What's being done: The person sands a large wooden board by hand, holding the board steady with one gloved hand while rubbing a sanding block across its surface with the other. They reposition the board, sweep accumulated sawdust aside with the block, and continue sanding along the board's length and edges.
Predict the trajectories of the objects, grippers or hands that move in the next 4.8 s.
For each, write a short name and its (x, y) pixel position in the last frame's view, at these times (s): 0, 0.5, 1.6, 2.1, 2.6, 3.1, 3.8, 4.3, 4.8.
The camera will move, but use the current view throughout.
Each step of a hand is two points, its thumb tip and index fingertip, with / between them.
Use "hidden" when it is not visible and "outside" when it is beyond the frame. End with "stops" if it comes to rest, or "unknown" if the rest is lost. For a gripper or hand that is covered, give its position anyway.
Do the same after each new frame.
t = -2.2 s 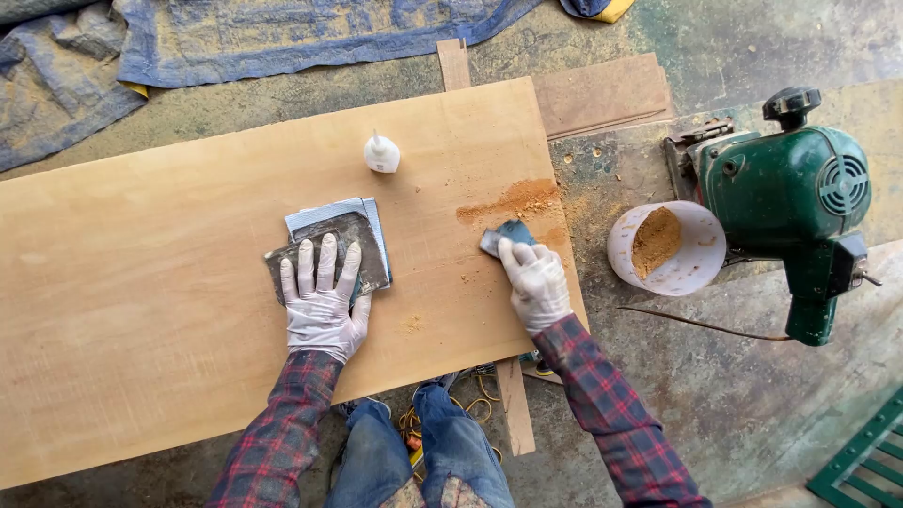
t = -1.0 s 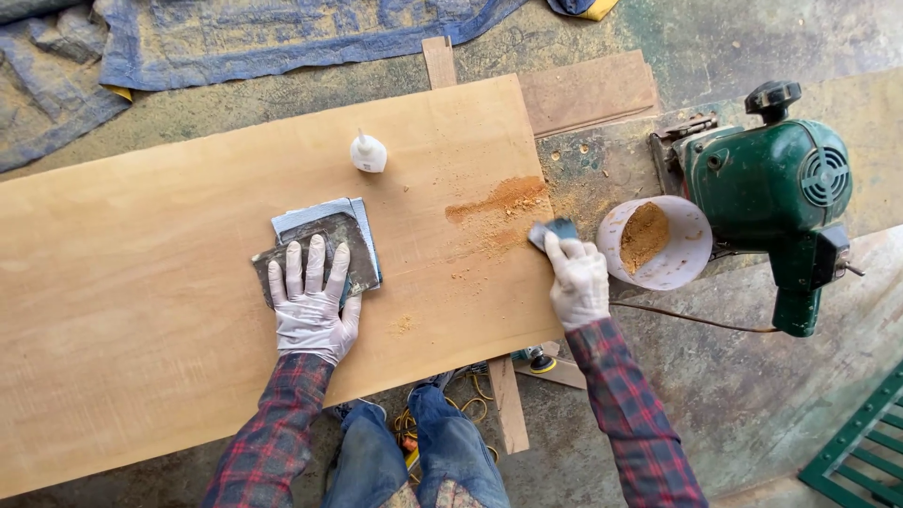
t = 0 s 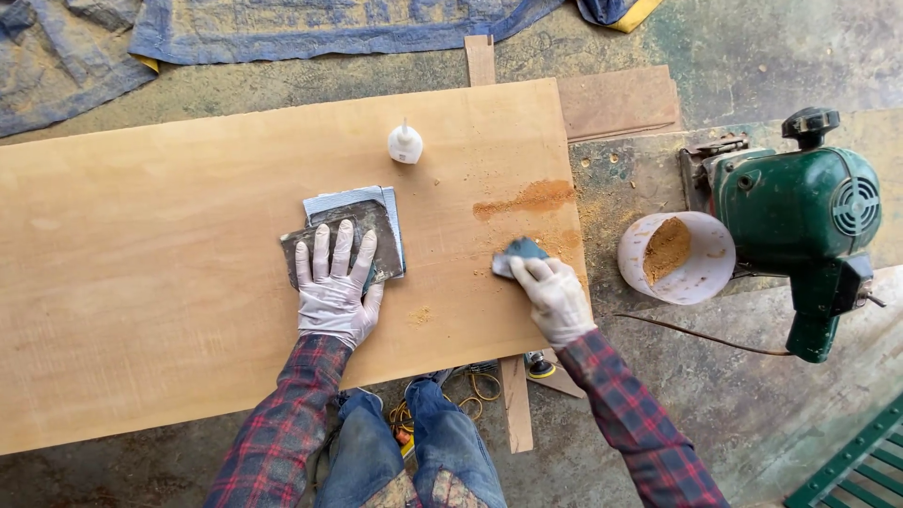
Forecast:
small blue-gray sanding block: (519, 257) (541, 248) (564, 257) (579, 224) (518, 247) (534, 202) (473, 176) (513, 247) (522, 199)
right hand: (537, 286)/(514, 258) (545, 276)/(543, 250) (572, 279)/(560, 253) (582, 252)/(577, 225) (526, 274)/(512, 238) (544, 222)/(525, 199) (495, 190)/(472, 180) (526, 261)/(507, 242) (532, 220)/(517, 200)

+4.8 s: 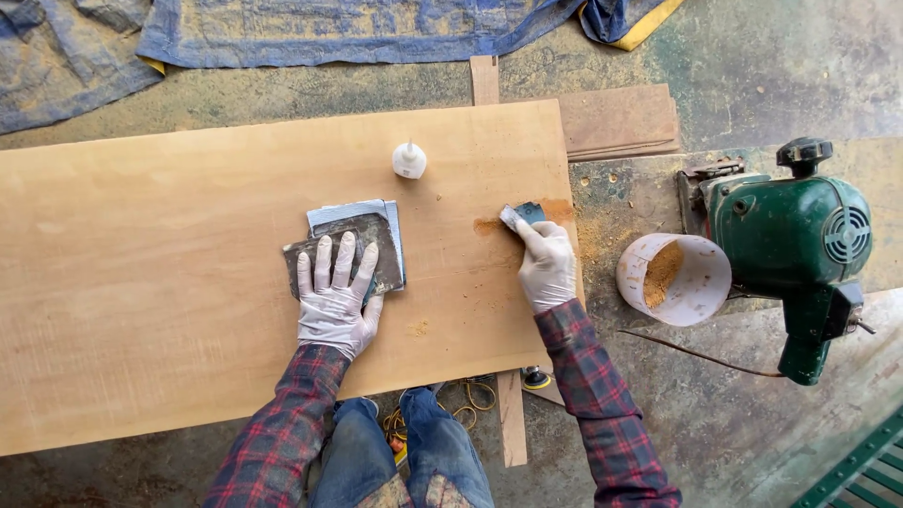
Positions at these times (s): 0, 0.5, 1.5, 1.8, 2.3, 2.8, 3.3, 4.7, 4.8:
small blue-gray sanding block: (522, 216) (540, 209) (445, 311) stops
right hand: (531, 239)/(517, 219) (548, 230)/(532, 207) (697, 285)/(700, 269) (617, 274)/(615, 253) (585, 248)/(572, 230) (578, 270)/(577, 256) (567, 230)/(568, 221) (587, 278)/(580, 255) (590, 272)/(585, 252)

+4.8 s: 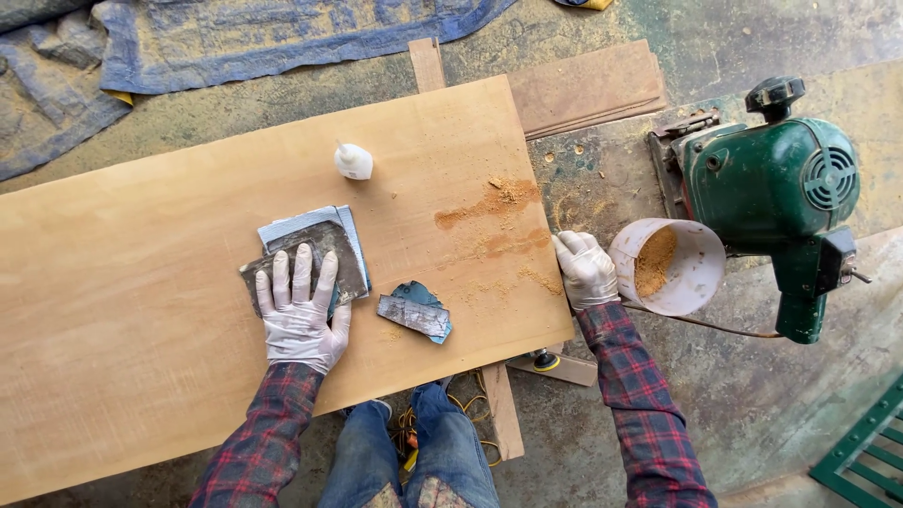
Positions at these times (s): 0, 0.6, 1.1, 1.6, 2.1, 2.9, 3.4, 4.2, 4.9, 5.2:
small blue-gray sanding block: (415, 312) (404, 305) (490, 197) (502, 224) (511, 236) (522, 186) (536, 204) (489, 163) (498, 191) (486, 197)
right hand: (563, 254)/(554, 234) (409, 351)/(405, 302) (504, 217)/(487, 187) (515, 242)/(495, 222) (527, 263)/(499, 234) (534, 210)/(518, 187) (545, 222)/(522, 204) (492, 177)/(475, 159) (508, 211)/(494, 189) (492, 214)/(483, 196)

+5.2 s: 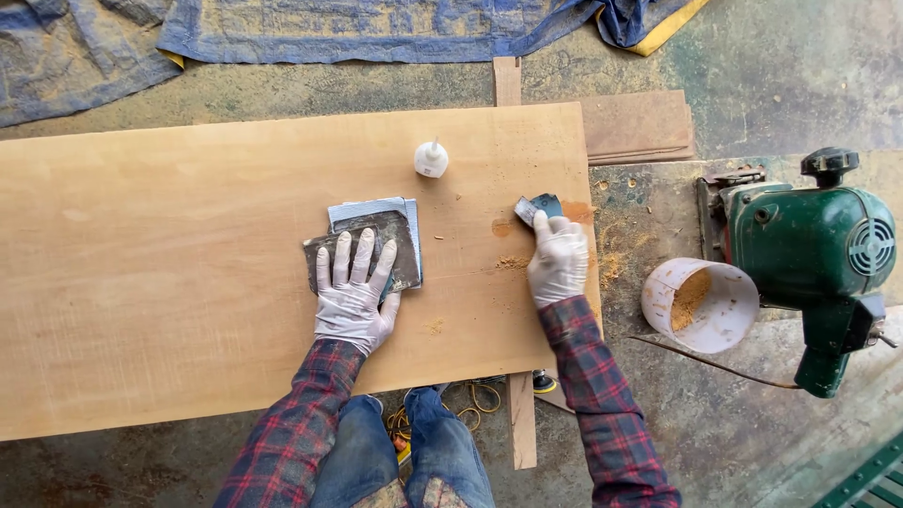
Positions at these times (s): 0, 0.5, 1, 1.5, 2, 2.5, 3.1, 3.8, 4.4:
small blue-gray sanding block: (538, 210) (420, 341) (540, 260) (601, 282) (586, 264) (580, 240) (564, 223) (547, 204) (556, 220)
right hand: (546, 227)/(540, 209) (422, 359)/(404, 337) (541, 291)/(530, 259) (601, 310)/(602, 287) (609, 288)/(591, 271) (604, 253)/(586, 237) (573, 245)/(565, 221) (552, 226)/(537, 202) (561, 245)/(544, 222)

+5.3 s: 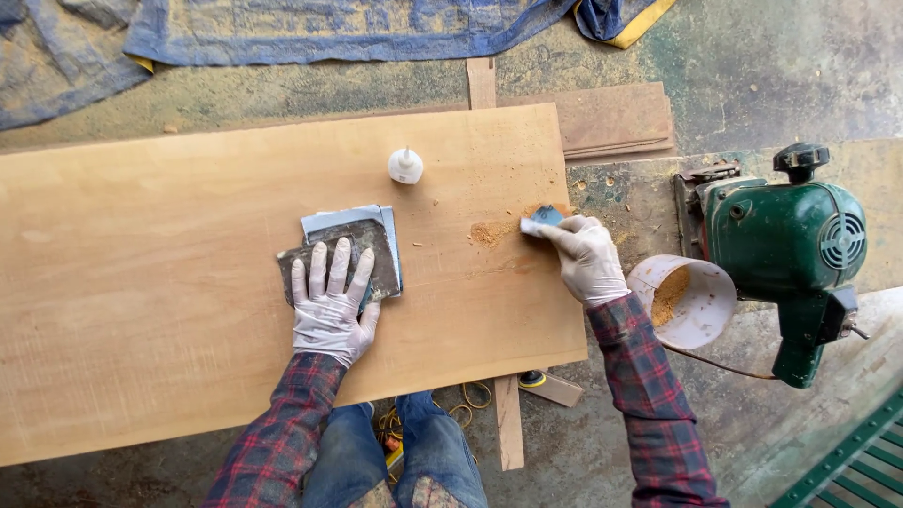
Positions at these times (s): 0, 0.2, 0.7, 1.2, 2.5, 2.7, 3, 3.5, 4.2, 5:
small blue-gray sanding block: (542, 222) (467, 255) (540, 230) (569, 199) (584, 233) (561, 206) (548, 220) (554, 193) (518, 274) (562, 348)
white plastic tub of sawdust: (681, 302) (681, 302) (681, 302) (681, 302) (681, 302) (681, 302) (681, 302) (681, 302) (681, 302) (599, 289)
folded sandpaper with light blue edges: (353, 241) (353, 241) (353, 241) (353, 241) (353, 241) (353, 241) (353, 241) (355, 252) (352, 245) (372, 259)
dark worn sandpaper piece: (337, 264) (337, 264) (337, 264) (337, 264) (337, 264) (337, 264) (337, 264) (345, 266) (338, 260) (369, 271)
left hand: (375, 302)/(368, 253) (378, 303)/(370, 253) (376, 304)/(370, 254) (377, 302)/(370, 253) (377, 305)/(370, 250) (376, 302)/(368, 251) (380, 302)/(369, 253) (360, 281)/(282, 214) (338, 262)/(297, 237) (371, 268)/(306, 225)
right hand: (560, 238)/(541, 221) (485, 278)/(458, 251) (551, 253)/(535, 227) (584, 221)/(568, 202) (575, 235)/(585, 225) (553, 220)/(560, 203) (553, 238)/(540, 224) (560, 222)/(545, 199) (524, 295)/(508, 271) (583, 360)/(581, 350)

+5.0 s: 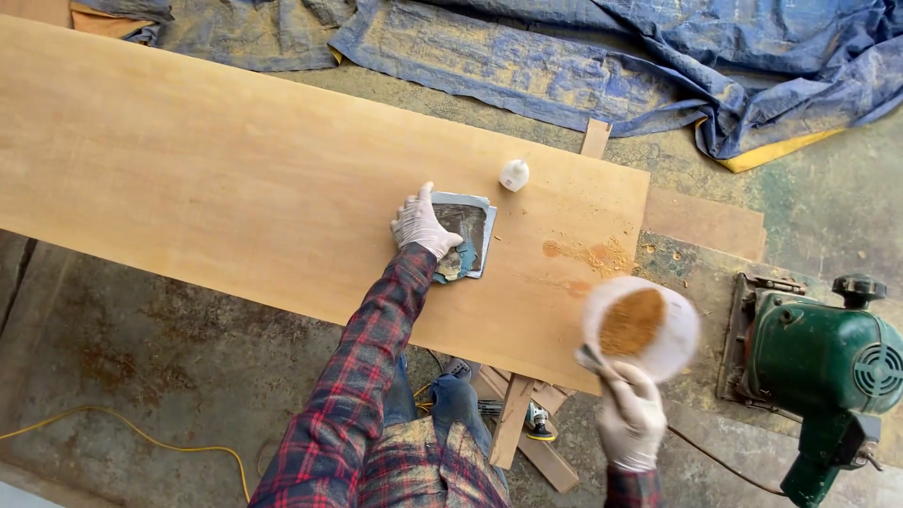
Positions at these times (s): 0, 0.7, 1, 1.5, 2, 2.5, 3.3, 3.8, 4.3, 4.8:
small blue-gray sanding block: (590, 360) (622, 448) (628, 482) (518, 412) (393, 332) (583, 178) (174, 151) outside outside outside
white plastic tub of sawdust: (641, 329) (674, 426) (677, 465) (585, 370) (373, 284) (194, 338) outside outside outside outside
small white glue bottle: (515, 175) (515, 175) (515, 175) (515, 175) (515, 175) (536, 180) (144, 176) outside outside outside
folded sandpaper with light blue edges: (463, 233) (594, 297) (688, 321) (686, 324) (686, 324) (686, 324) hidden hidden hidden hidden
dark worn sandpaper piece: (456, 241) (582, 304) (673, 325) (524, 320) (326, 272) (149, 349) outside outside outside outside
left hand: (459, 239)/(427, 187) (583, 291)/(582, 269) (652, 305)/(693, 267) (508, 315)/(530, 268) (321, 285)/(325, 269) (156, 354)/(158, 339) outside outside outside outside
right hand: (604, 378)/(606, 366) (633, 474)/(642, 463) (631, 506)/(643, 499) (587, 440)/(587, 427) (434, 321)/(424, 311) (542, 200)/(570, 182) (168, 184)/(183, 175) outside outside outside

